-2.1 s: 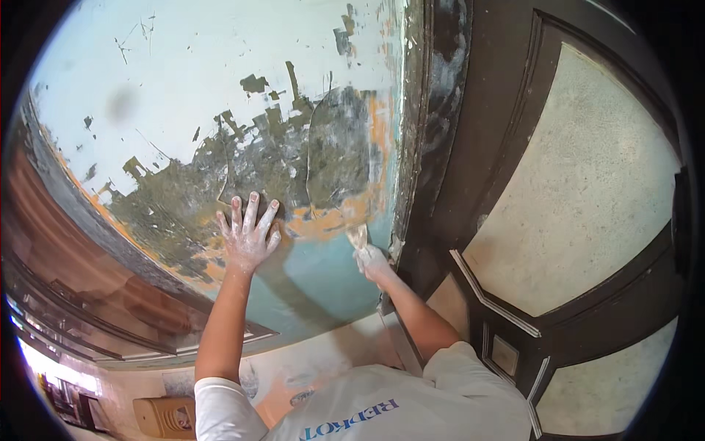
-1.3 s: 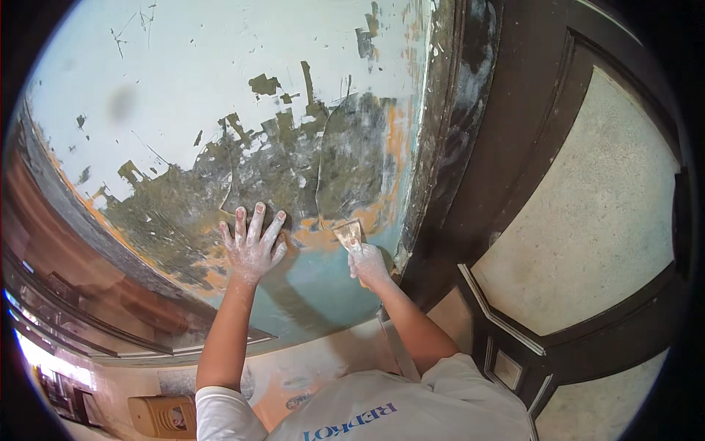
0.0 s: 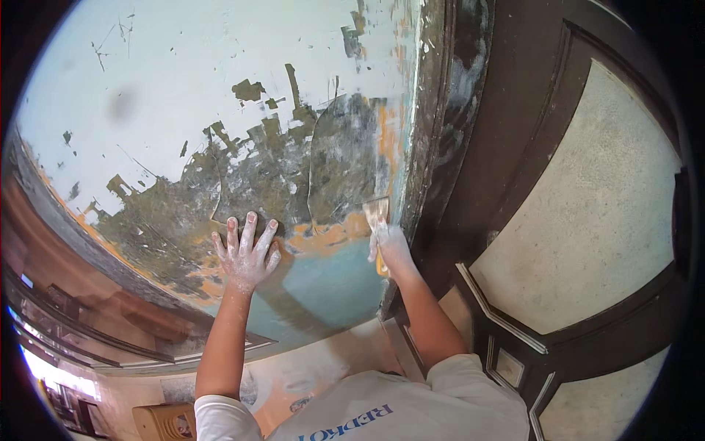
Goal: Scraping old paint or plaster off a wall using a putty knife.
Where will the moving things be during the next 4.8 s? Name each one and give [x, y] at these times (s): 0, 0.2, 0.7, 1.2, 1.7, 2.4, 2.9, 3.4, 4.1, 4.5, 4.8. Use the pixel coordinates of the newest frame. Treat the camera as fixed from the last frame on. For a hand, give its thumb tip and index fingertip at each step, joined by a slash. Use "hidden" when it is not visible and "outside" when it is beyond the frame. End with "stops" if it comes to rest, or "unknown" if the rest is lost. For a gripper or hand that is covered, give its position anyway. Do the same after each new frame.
putty knife with yellow handle: [380, 229] [377, 219] [381, 204] [376, 152] [360, 187] [180, 285] [174, 283] [166, 265] [138, 240] [138, 248] [141, 250]
left hand: [271, 244]/[271, 221] [271, 244]/[270, 221] [270, 244]/[273, 221] [273, 244]/[276, 221] [281, 247]/[278, 222] [186, 295]/[196, 285] [180, 290]/[184, 287] [163, 270]/[181, 274] [136, 245]/[150, 257] stops
right hand: [379, 213]/[372, 243] [376, 206]/[369, 235] [379, 194]/[374, 225] [381, 136]/[371, 171] [354, 176]/[351, 202] [179, 142]/[169, 123] [185, 132]/[139, 122] unknown

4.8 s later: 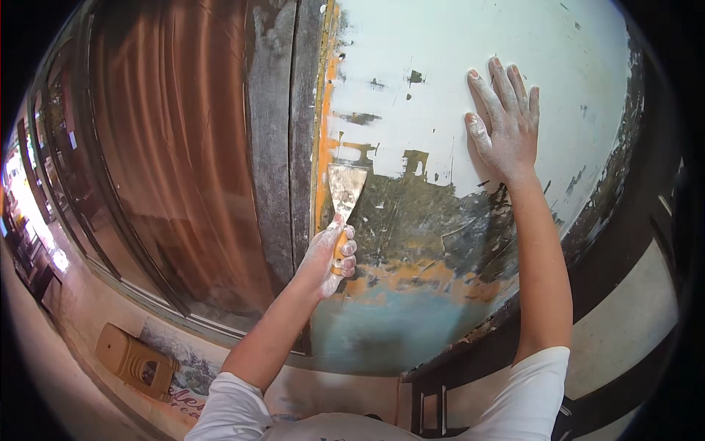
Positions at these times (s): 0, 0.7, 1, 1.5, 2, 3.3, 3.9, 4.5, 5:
putty knife with yellow handle: [343, 216] [343, 207] [345, 205] [343, 206] [318, 264] [336, 229] [338, 227] [327, 265] [352, 258]
left hand: [336, 212]/[346, 233] [337, 207]/[347, 227] [339, 205]/[347, 227] [337, 207]/[346, 226] [316, 273]/[330, 276] [335, 237]/[345, 250] [336, 232]/[346, 248] [322, 276]/[331, 276] [351, 267]/[358, 276]

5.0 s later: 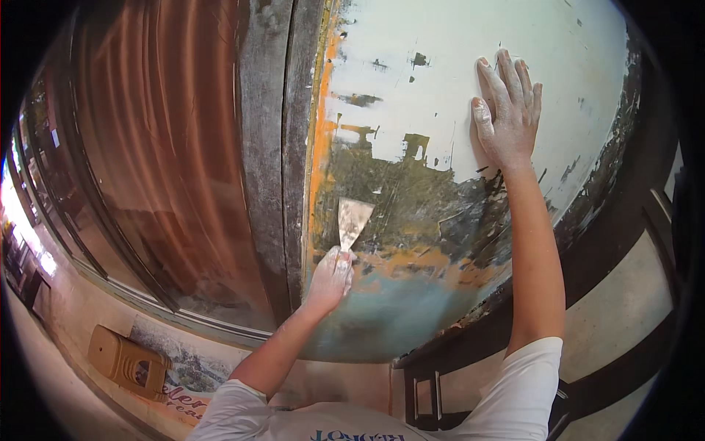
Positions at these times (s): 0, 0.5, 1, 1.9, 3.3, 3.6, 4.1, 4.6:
putty knife with yellow handle: [346, 246] [343, 257] [339, 248] [335, 248] [346, 239] [347, 236] [353, 227] [363, 262]
left hand: [346, 254]/[353, 264] [345, 262]/[352, 272] [340, 255]/[346, 264] [338, 254]/[343, 264] [351, 245]/[354, 256] [352, 244]/[354, 256] [356, 236]/[360, 249] [356, 270]/[366, 280]

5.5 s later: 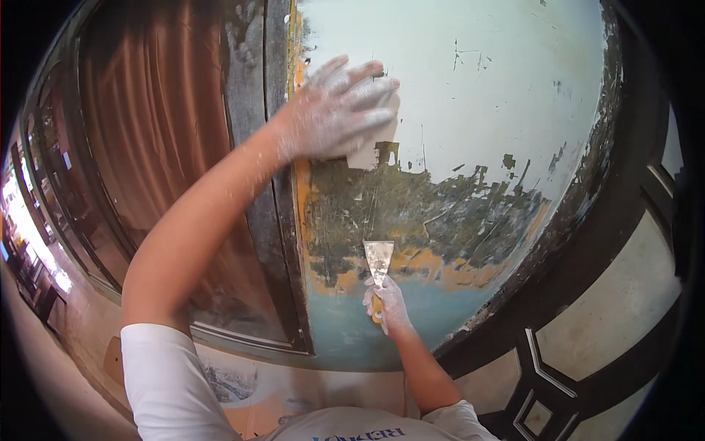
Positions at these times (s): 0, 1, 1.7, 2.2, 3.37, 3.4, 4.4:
putty knife with yellow handle: [378, 281] [365, 226] [363, 222] [362, 211] [365, 220] [364, 220] [373, 193]
left hand: [360, 139]/[385, 119] [359, 117]/[391, 96] [357, 115]/[388, 91] [353, 110]/[389, 92] [352, 115]/[385, 93] [351, 114]/[383, 93] [342, 93]/[375, 66]
right hand: [379, 281]/[368, 284] [364, 231]/[351, 236] [363, 228]/[351, 231] [360, 221]/[350, 216] [365, 216]/[359, 214] [364, 215]/[359, 214] [372, 194]/[359, 195]

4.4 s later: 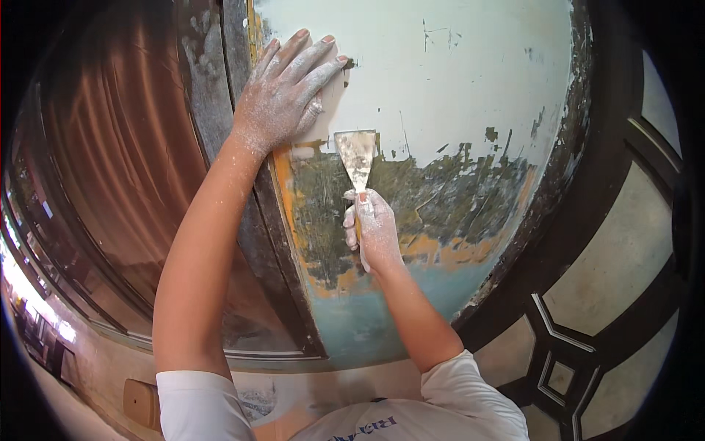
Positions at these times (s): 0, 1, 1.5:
putty knife with yellow handle: [359, 187] [454, 197] [432, 167]
left hand: [311, 90]/[342, 56] [342, 100]/[345, 53] [357, 154]/[350, 106]
right hand: [359, 188]/[345, 192] [448, 223]/[453, 200] [427, 196]/[432, 173]

